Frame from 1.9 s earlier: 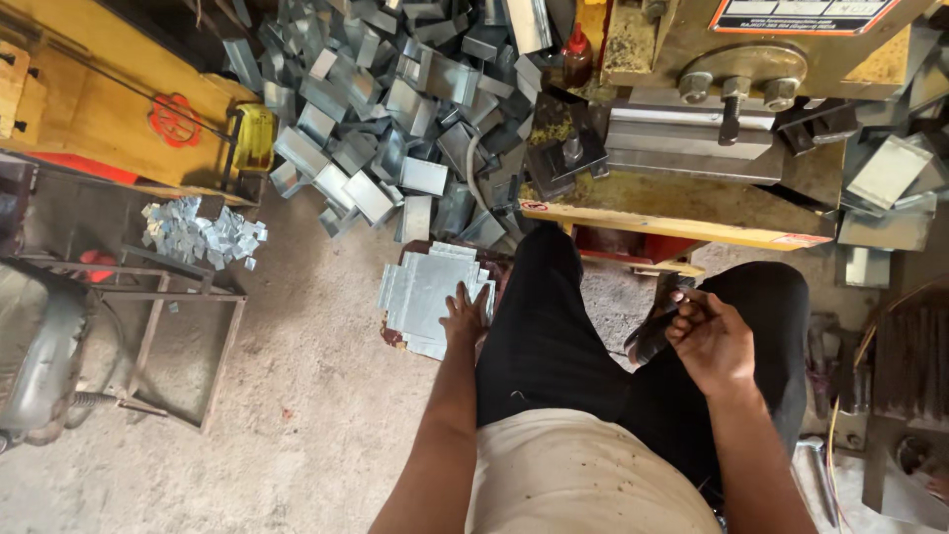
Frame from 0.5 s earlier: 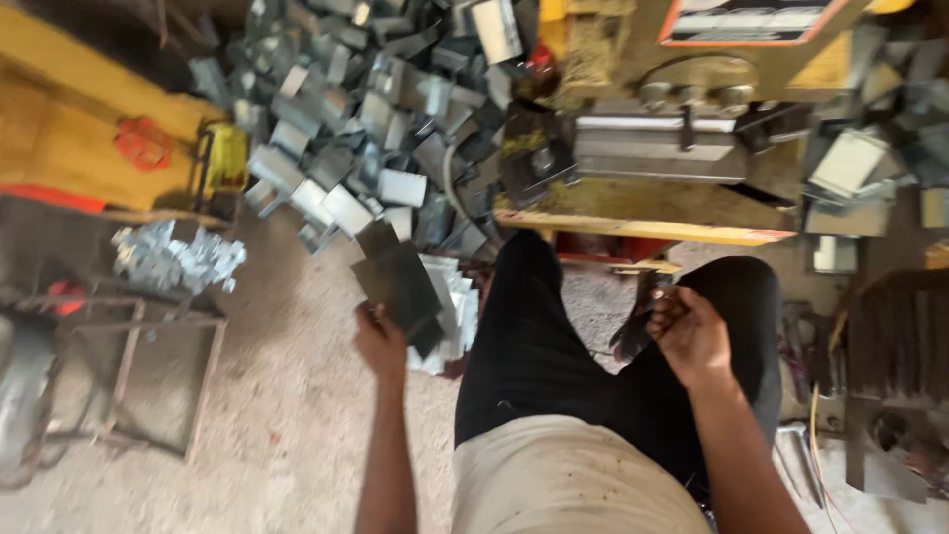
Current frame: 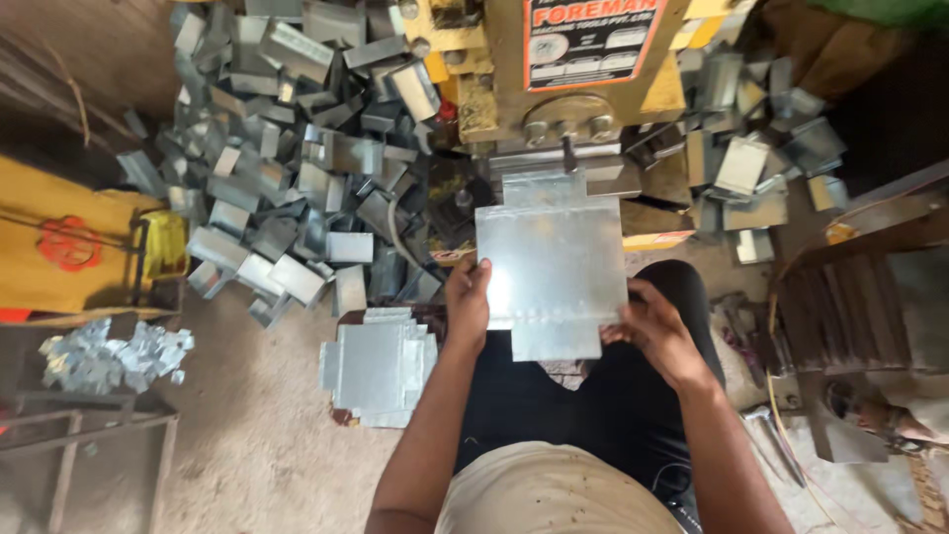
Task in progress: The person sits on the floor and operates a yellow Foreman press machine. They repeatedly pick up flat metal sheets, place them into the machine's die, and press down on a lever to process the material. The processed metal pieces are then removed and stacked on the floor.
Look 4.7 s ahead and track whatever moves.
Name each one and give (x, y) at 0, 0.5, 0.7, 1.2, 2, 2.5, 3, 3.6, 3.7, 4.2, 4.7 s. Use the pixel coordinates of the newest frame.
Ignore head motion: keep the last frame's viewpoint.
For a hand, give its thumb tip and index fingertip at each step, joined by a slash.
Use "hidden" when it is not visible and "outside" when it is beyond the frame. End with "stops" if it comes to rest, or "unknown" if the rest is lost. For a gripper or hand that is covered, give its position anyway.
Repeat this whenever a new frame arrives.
notched galvanized metal sheet: (550, 264) (579, 226) (577, 219) (591, 207) (566, 223) (572, 221) (572, 215) (577, 200) (593, 200) (569, 219) (562, 217)
left hand: (487, 263)/(491, 258) (523, 277)/(529, 272) (517, 267)/(525, 256) (473, 243)/(518, 244) (554, 272)/(544, 249) (516, 270)/(518, 257) (502, 258)/(516, 251) (496, 240)/(542, 251) (510, 249)/(545, 241) (532, 268)/(530, 255) (530, 281)/(529, 263)
right hand: (627, 308)/(610, 284) (652, 263)/(659, 229) (649, 254)/(648, 224) (698, 220)/(652, 220) (667, 319)/(656, 323) (643, 266)/(629, 253) (679, 229)/(633, 237) (655, 201)/(640, 197) (665, 212)/(655, 204) (592, 271)/(568, 285) (582, 265)/(567, 275)

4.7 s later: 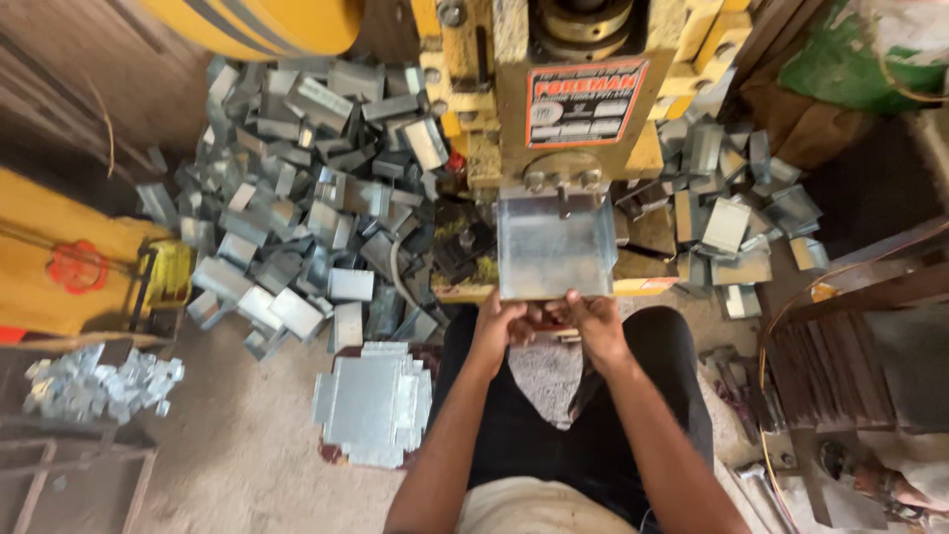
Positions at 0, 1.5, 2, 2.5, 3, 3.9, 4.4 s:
notched galvanized metal sheet: (553, 249) (569, 249) (561, 229) (562, 224) (568, 288) hidden hidden
left hand: (523, 307)/(522, 291) (504, 275)/(517, 261) (517, 268)/(512, 253) (524, 260)/(486, 236) (535, 355)/(534, 328) (356, 418)/(357, 425) (341, 407)/(326, 423)
right hand: (571, 295)/(557, 304) (621, 267)/(633, 239) (591, 267)/(613, 231) (587, 259)/(629, 222) (643, 289)/(618, 280) (726, 304)/(712, 309) (716, 309)/(682, 316)

